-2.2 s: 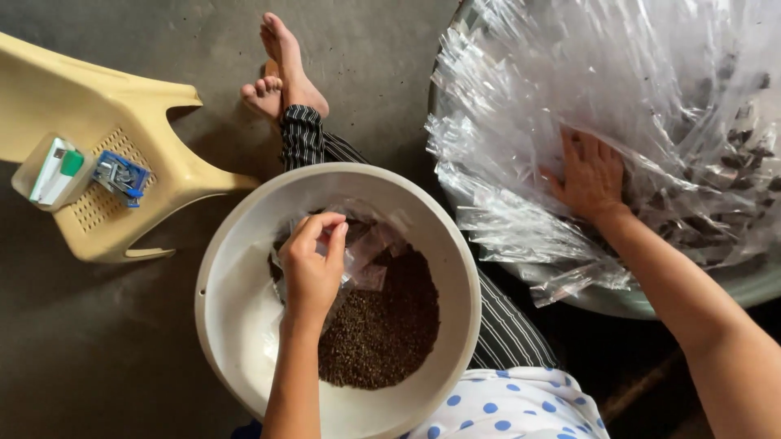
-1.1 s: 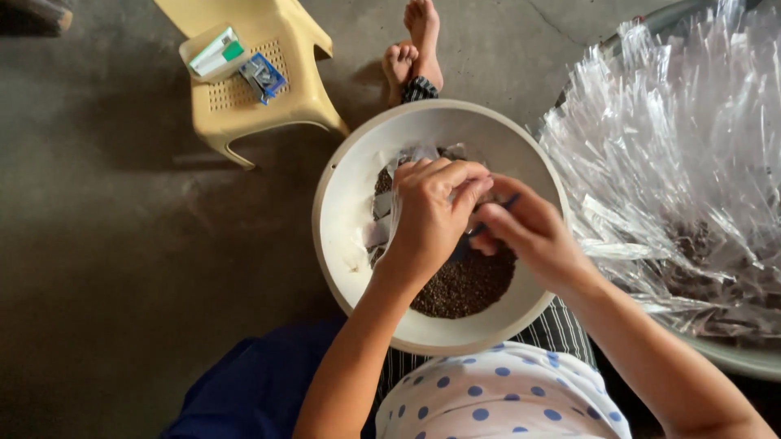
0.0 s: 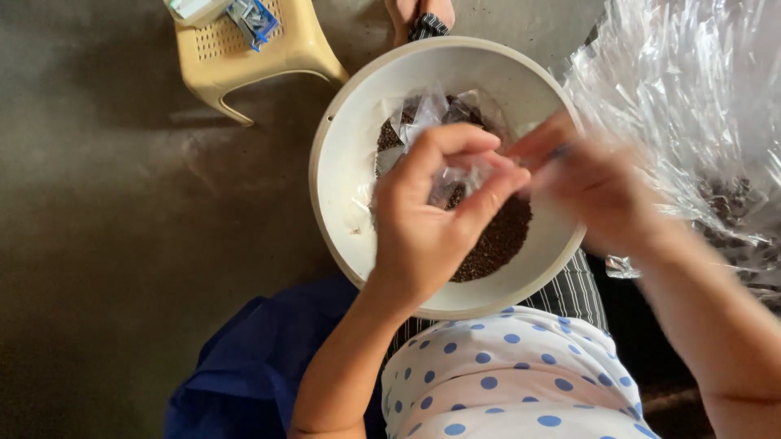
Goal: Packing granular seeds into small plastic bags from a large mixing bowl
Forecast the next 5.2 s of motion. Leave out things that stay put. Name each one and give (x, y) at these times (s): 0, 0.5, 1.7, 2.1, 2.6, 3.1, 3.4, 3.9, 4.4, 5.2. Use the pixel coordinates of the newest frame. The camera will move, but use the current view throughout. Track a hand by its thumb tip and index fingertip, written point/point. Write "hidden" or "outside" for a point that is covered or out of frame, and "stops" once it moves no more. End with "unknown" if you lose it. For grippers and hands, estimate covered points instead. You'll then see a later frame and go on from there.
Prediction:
small blue plastic spoon: (556, 154) (708, 82) (569, 151) (685, 159) (720, 176) (686, 162) (659, 151) (594, 125) (540, 153) (547, 131)
narrow clear plastic bag: (486, 171) (556, 139) (522, 157) (592, 74) hidden hidden hidden hidden hidden hidden
narrow clear plastic bag: hidden hidden hidden hidden (517, 130) (465, 164) (456, 191) (502, 199) (499, 158) (471, 138)
left hand: (521, 187)/(491, 148) (514, 178)/(515, 180) (519, 154)/(512, 139) (508, 17)/outside (519, 109)/(522, 111) (529, 153)/(528, 139) (512, 211)/(429, 178) (531, 218)/(504, 174) (541, 181)/(501, 106) (472, 139)/(457, 126)
right hand: (513, 194)/(510, 143) (635, 104)/(638, 112) (528, 156)/(526, 137) (657, 153)/(657, 146) (776, 131)/(725, 151) (488, 177)/(483, 165) (481, 198)/(485, 193) (602, 120)/(581, 128) (502, 176)/(496, 159) (518, 138)/(497, 138)

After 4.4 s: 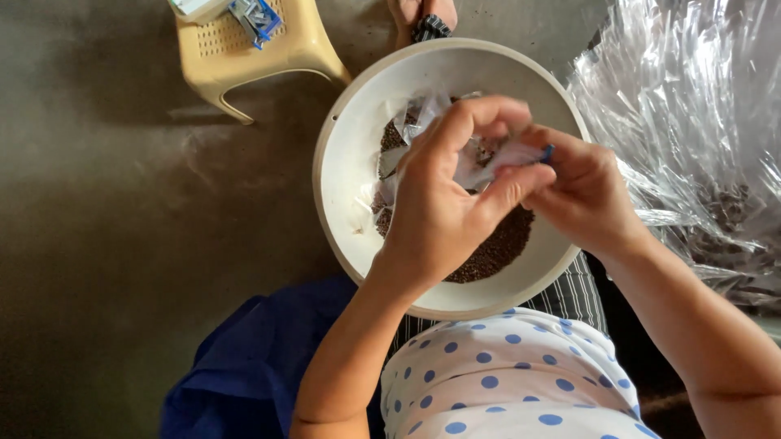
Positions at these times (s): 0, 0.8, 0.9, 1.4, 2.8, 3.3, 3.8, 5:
small blue plastic spoon: (547, 155) (554, 133) (528, 149) (504, 176) (652, 157) (530, 170) (577, 176) (549, 170)
narrow clear plastic bag: (506, 159) (479, 138) (477, 139) (325, 104) (527, 185) (483, 220) (514, 175) (500, 171)
left hand: (550, 182)/(512, 106) (482, 138)/(467, 125) (473, 138)/(459, 127) (338, 108)/(314, 109) (536, 198)/(520, 165) (531, 154)/(493, 113) (579, 191)/(564, 121) (509, 167)/(503, 166)
right hand: (508, 178)/(502, 160) (525, 139)/(504, 139) (516, 143)/(494, 140) (505, 173)/(503, 174) (651, 159)/(619, 161) (490, 192)/(492, 137) (530, 191)/(532, 167) (512, 181)/(512, 191)

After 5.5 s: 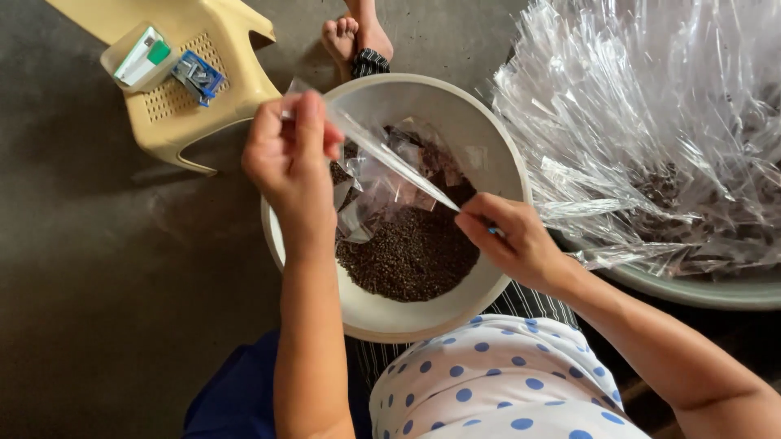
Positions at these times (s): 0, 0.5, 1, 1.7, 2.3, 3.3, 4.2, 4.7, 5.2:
small blue plastic spoon: (494, 230) (723, 168) hidden hidden (498, 149) (483, 176) (484, 198) (589, 182) (623, 165)
narrow clear plastic bag: hidden hidden (403, 201) (339, 276) (418, 242) (442, 196) (445, 190) (481, 116) hidden
left hand: (335, 99)/(344, 105) (467, 142)/(467, 143) (419, 214)/(406, 196) (375, 286)/(306, 278) (441, 253)/(409, 218) (408, 204)/(415, 181) (447, 216)/(443, 206) (370, 103)/(364, 79) (435, 150)/(434, 137)
right hand: (463, 216)/(463, 223) (703, 154)/(694, 150) (430, 206)/(417, 198) (451, 208)/(434, 199) (504, 135)/(486, 148) (451, 193)/(434, 175) (452, 194)/(445, 174) (567, 178)/(559, 177) (632, 136)/(620, 149)

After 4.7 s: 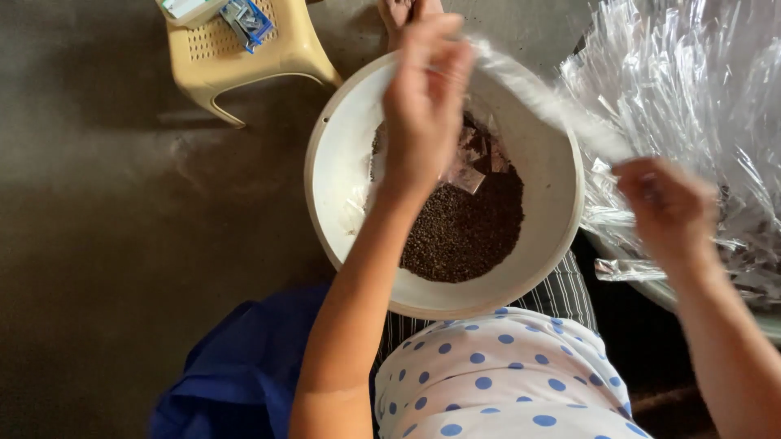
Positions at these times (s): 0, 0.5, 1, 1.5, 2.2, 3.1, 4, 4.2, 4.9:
small blue plastic spoon: (650, 189) (687, 179) (533, 156) (483, 204) (518, 158) (510, 166) (610, 136) (650, 124) (521, 216)
narrow clear plastic bag: hidden (504, 122) (491, 133) (458, 168) (448, 183) (467, 210) (517, 158) (510, 121) (486, 207)
left hand: (464, 60)/(464, 33) (507, 126)/(511, 112) (508, 148)/(505, 119) (480, 139)/(478, 111) (491, 168)/(496, 153) (493, 229)/(457, 218) (532, 188)/(524, 158) (447, 119)/(452, 121) (488, 203)/(488, 195)
right hand: (627, 182)/(620, 179) (705, 149)/(688, 161) (502, 165)/(500, 168) (486, 197)/(479, 176) (487, 185)/(475, 165) (508, 149)/(504, 169) (558, 125)/(547, 127) (621, 133)/(603, 154) (501, 210)/(503, 204)

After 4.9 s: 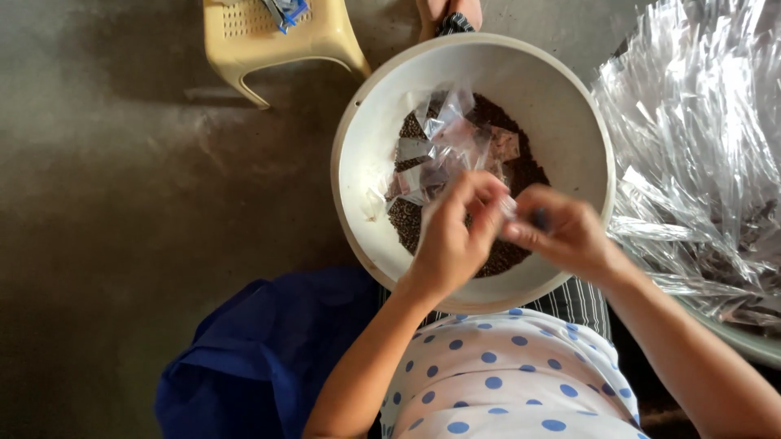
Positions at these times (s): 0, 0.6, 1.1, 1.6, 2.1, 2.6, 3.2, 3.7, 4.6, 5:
small blue plastic spoon: (539, 219) (557, 248) (560, 220) (564, 191) (567, 161) (561, 206) (563, 184) (565, 160) (658, 159) (535, 151)
narrow clear plastic bag: (505, 207) (450, 165) hidden hidden hidden hidden hidden hidden hidden hidden
narrow clear plastic bag: hidden hidden (467, 126) (484, 127) (538, 151) (454, 158) (489, 210) (503, 242) (526, 151) (508, 138)
left hand: (510, 203)/(512, 195) (395, 113)/(403, 111) (448, 142)/(445, 128) (475, 142)/(466, 84) (513, 197)/(531, 150) (333, 104)/(329, 84) (528, 239)/(491, 209) (525, 257)/(502, 223) (464, 151)/(474, 149) (483, 187)/(511, 179)
right hand: (519, 213)/(521, 207) (524, 235)/(521, 237) (700, 177)/(697, 163) (490, 191)/(485, 168) (590, 133)/(586, 127) (556, 194)/(556, 193) (522, 200)/(509, 189) (561, 141)/(543, 157) (617, 161)/(601, 179) (518, 151)/(528, 147)

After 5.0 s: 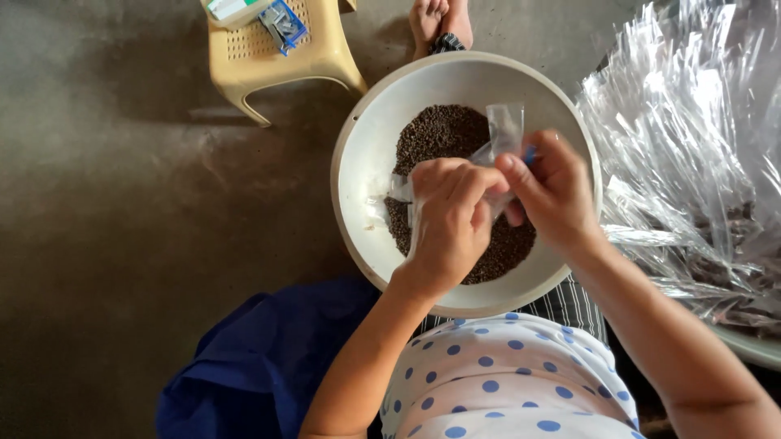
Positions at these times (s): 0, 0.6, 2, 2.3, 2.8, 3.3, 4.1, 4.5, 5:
small blue plastic spoon: (530, 156) (580, 152) hidden (548, 169) (558, 174) (655, 157) (587, 166) (554, 170) (599, 163)
narrow clear plastic bag: (503, 144) (523, 162) hidden hidden hidden hidden hidden hidden hidden
narrow clear plastic bag: hidden hidden (456, 179) (496, 174) (499, 151) (522, 163) (472, 180) (495, 235) (488, 196)
left hand: (479, 191)/(506, 183) (524, 199)/(521, 161) (439, 164)/(453, 168) (491, 163)/(494, 149) (495, 149)/(496, 139) (436, 174)/(439, 162) (505, 199)/(461, 175) (510, 248)/(490, 229) (513, 170)/(474, 140)
right hand: (512, 156)/(522, 152) (542, 166)/(540, 172) (717, 156)/(691, 154) (507, 177)/(510, 180) (561, 139)/(531, 161) (673, 118)/(653, 144) (490, 211)/(491, 221) (559, 136)/(542, 154) (478, 237)/(464, 221)

